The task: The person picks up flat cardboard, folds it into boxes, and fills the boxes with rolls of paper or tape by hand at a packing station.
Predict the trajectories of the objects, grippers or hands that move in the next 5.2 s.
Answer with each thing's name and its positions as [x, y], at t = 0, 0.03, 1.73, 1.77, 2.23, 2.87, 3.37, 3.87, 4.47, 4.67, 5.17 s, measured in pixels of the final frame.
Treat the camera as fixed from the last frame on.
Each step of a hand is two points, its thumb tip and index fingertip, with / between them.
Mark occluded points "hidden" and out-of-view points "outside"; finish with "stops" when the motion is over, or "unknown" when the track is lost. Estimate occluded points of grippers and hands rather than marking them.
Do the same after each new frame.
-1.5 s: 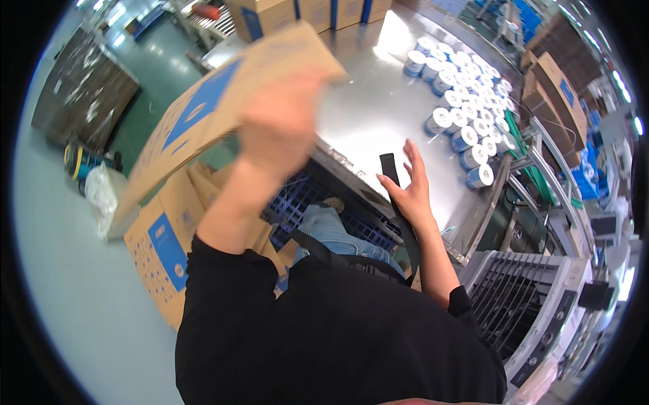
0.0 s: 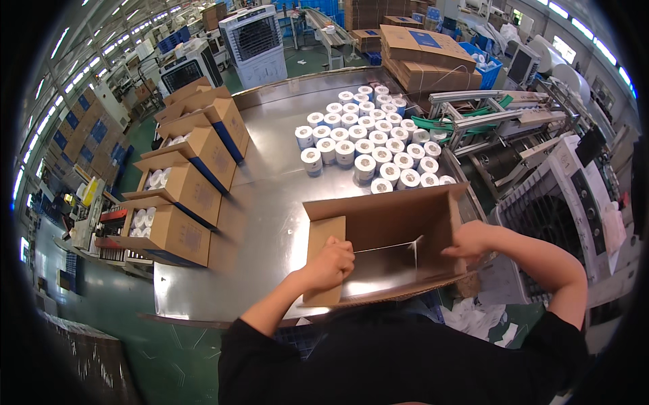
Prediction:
brown cardboard box with blue print: [383, 248] [379, 249] [409, 239] [412, 235] [413, 247] [413, 257] [401, 254] [393, 256] stops
pair of blue-and-white wrapped paper rolls: hidden hidden hidden hidden [390, 185] [390, 185] [390, 185] [381, 193] [366, 161] [357, 224] [338, 275]
pair of blue-and-white wrapped paper rolls: hidden hidden hidden hidden [452, 193] [452, 193] [452, 193] [452, 193] [459, 185] [479, 144] [366, 269]
left hand: [340, 268]/[339, 272] [338, 267]/[338, 271] [307, 262]/[319, 263] [318, 266]/[325, 267] [349, 237]/[341, 236] [347, 257]/[341, 256] [390, 207]/[377, 213] [375, 209]/[382, 199] [353, 168]/[354, 155] [351, 209]/[350, 207] [342, 278]/[340, 274]
right hand: [447, 256]/[475, 256] [430, 268]/[463, 265] [412, 238]/[397, 217] [407, 241]/[394, 222] [431, 215]/[442, 192] [465, 245]/[472, 239] [453, 259]/[452, 242] [447, 212]/[451, 200] [467, 197]/[468, 182] [491, 173]/[495, 151] [374, 274]/[369, 261]

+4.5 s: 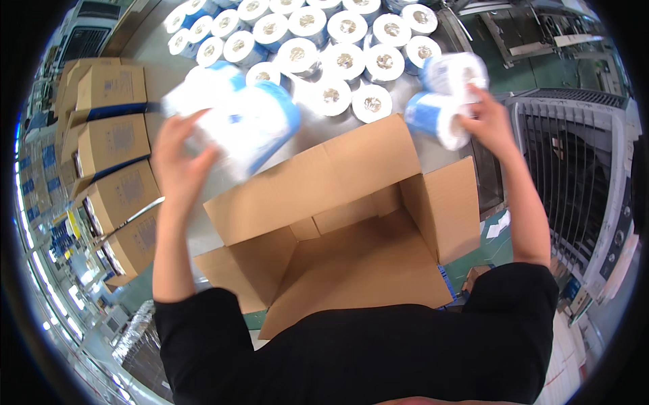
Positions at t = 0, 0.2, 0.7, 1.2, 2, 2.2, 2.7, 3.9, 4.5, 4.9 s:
pair of blue-and-white wrapped paper rolls: [233, 113] [244, 298] [284, 227] [267, 230] [267, 230] [267, 230] [267, 230] [267, 230] hidden hidden
pair of blue-and-white wrapped paper rolls: [448, 99] [527, 86] [311, 228] [294, 224] stops
pair of blue-and-white wrapped paper rolls: hidden hidden hidden [308, 92] [259, 108] [335, 284] [338, 207] [311, 222] stops
pair of blue-and-white wrapped paper rolls: hidden [362, 97] [362, 97] [362, 97] [377, 111] [450, 74] [379, 235] [347, 218] stops
pair of blue-and-white wrapped paper rolls: hidden hidden hidden hidden hidden hidden hidden [256, 83] [244, 254] [249, 226]
pair of blue-and-white wrapped paper rolls: hidden hidden hidden hidden hidden hidden hidden [346, 78] [393, 31] [309, 251]
left hand: [211, 151]/[204, 122] [231, 258]/[233, 235] [290, 231]/[287, 224] [297, 107]/[313, 91] [206, 125]/[205, 99] [286, 267]/[295, 253] [340, 221]/[343, 208] [260, 75]/[247, 75] [253, 267]/[250, 252] [256, 240]/[257, 229]
right hand: [462, 119]/[467, 86] [531, 153]/[557, 109] [321, 234]/[312, 212] [368, 108]/[373, 90] [378, 127]/[388, 99] [470, 98]/[482, 58] [391, 249]/[382, 222] [338, 95]/[362, 65] [413, 70]/[432, 19] [319, 277]/[303, 247]

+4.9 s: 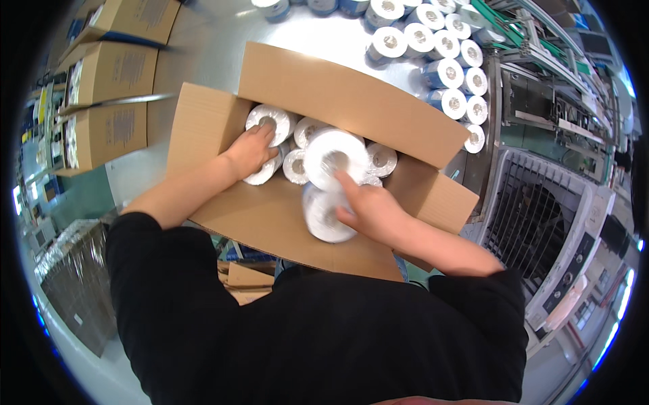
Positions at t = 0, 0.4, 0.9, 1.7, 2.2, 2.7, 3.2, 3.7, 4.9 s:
pair of blue-and-white wrapped paper rolls: [333, 185] [286, 159] [306, 158] [306, 158] [306, 158] [306, 158] [306, 158] [306, 158] hidden
pair of blue-and-white wrapped paper rolls: hidden [402, 24] [375, 23] [362, 192] [313, 164] [341, 178] stops
pair of blue-and-white wrapped paper rolls: [461, 120] [461, 120] [456, 123] [463, 143] [362, 202] [389, 193] [390, 181] stops
pair of blue-and-white wrapped paper rolls: hidden hidden hidden [407, 48] [407, 48] [407, 48] [397, 51] [411, 49] [242, 172]
pair of blue-and-white wrapped paper rolls: hidden hidden hidden hidden [468, 104] [468, 104] [453, 104] [458, 123] [290, 176]
left hand: [260, 162]/[268, 152] [358, 69]/[367, 52] [374, 36]/[381, 27] [334, 181]/[341, 163] [319, 174]/[326, 165] [382, 127]/[387, 107] [399, 68]/[402, 50] [392, 35]/[392, 23] [321, 25]/[330, 5]
right hand: [339, 213]/[338, 175] [297, 180]/[294, 152] [450, 120]/[465, 140] [460, 145]/[478, 145] [371, 223]/[375, 185] [390, 189]/[392, 184] [439, 98]/[450, 96] [448, 125]/[468, 122] [446, 89]/[452, 93]

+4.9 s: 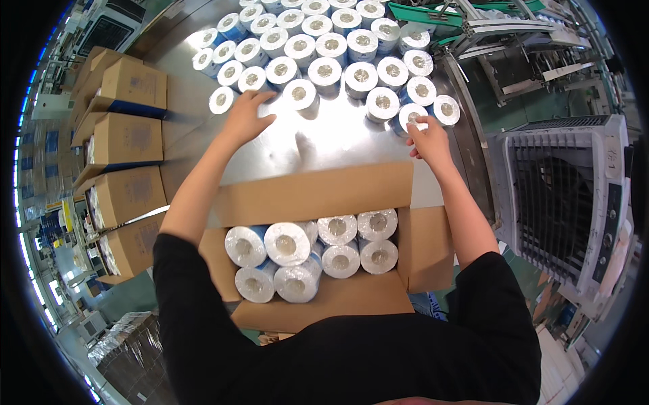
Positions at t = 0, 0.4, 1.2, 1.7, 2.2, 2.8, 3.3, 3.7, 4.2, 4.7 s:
brown cardboard box with blue print: [319, 251] [319, 251] [319, 251] [319, 251] [312, 242] [317, 224] [253, 254] [175, 280] [165, 292] [165, 292]
pair of blue-and-white wrapped paper rolls: [291, 84] [293, 84] [332, 261] [334, 252] [333, 254] [333, 254] hidden hidden hidden hidden
pair of blue-and-white wrapped paper rolls: [371, 91] [397, 116] [441, 133] [388, 267] [380, 252] [380, 252] hidden hidden hidden hidden
left hand: [273, 119]/[273, 96] [298, 96]/[296, 82] [339, 275]/[339, 261] [336, 262]/[342, 249] [215, 268]/[187, 256] [293, 202]/[277, 183] [314, 266]/[264, 244] [205, 273]/[175, 265] [283, 332]/[265, 332] [352, 348]/[337, 354]
right hand: [405, 126]/[416, 124] [383, 111]/[415, 132] [462, 179]/[475, 124] [394, 282]/[393, 254] [443, 237]/[462, 234] [384, 252]/[410, 222] [306, 246]/[297, 206] [276, 272]/[271, 251] [390, 243]/[386, 233] [402, 239]/[396, 225]

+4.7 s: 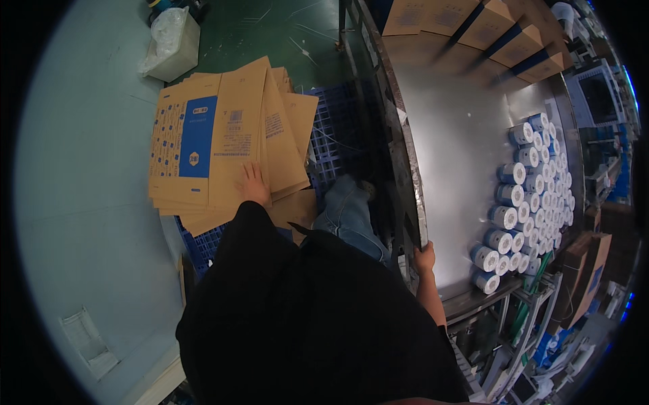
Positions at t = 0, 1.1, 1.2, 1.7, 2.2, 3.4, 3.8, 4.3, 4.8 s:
brown cardboard box with blue print: [208, 137] [208, 137] [208, 137] [201, 136] [200, 142] [482, 209] [511, 198] [525, 195] [514, 208]
left hand: [265, 183]/[257, 163] [258, 196]/[257, 177] [252, 196]/[249, 180] [256, 199]/[252, 189] [227, 223]/[224, 218] [488, 141]/[517, 122] [498, 133]/[523, 130] [537, 119]/[536, 119] [512, 128]/[510, 125]
right hand: [414, 247]/[426, 241] [418, 255]/[435, 248] [414, 252]/[431, 244] [417, 253]/[434, 246] [415, 253]/[432, 246] [451, 297]/[462, 292] [503, 277]/[512, 282] [501, 301]/[486, 315] [487, 294]/[471, 316]

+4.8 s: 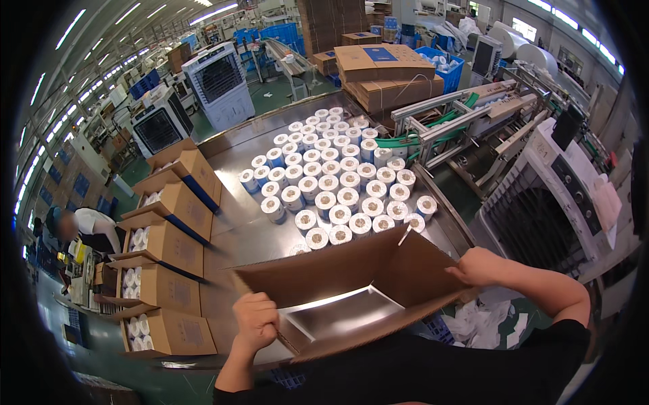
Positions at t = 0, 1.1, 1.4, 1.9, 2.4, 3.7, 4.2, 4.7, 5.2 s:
brown cardboard box with blue print: [355, 292] [327, 292] [286, 317] [389, 266] [369, 282] [356, 326] stops
pair of blue-and-white wrapped paper rolls: hidden hidden hidden hidden [323, 241] [323, 241] [319, 240] [314, 308] [301, 319]
pair of blue-and-white wrapped paper rolls: hidden hidden hidden hidden hidden [417, 234] [417, 236] [405, 245] [325, 315]
left hand: [281, 321]/[279, 325] [268, 305]/[255, 287] [204, 310]/[200, 307] [319, 309]/[309, 304] [283, 300]/[287, 299] [324, 250]/[317, 239] [316, 241]/[310, 241] [321, 318]/[316, 309] [310, 260]/[310, 239]
right hand: [443, 275]/[465, 275] [381, 261]/[375, 245] [359, 298]/[358, 300] [336, 283]/[330, 270] [445, 254]/[445, 240] [426, 243]/[428, 223] [420, 244]/[421, 227] [433, 256]/[411, 237] [330, 330]/[328, 326]

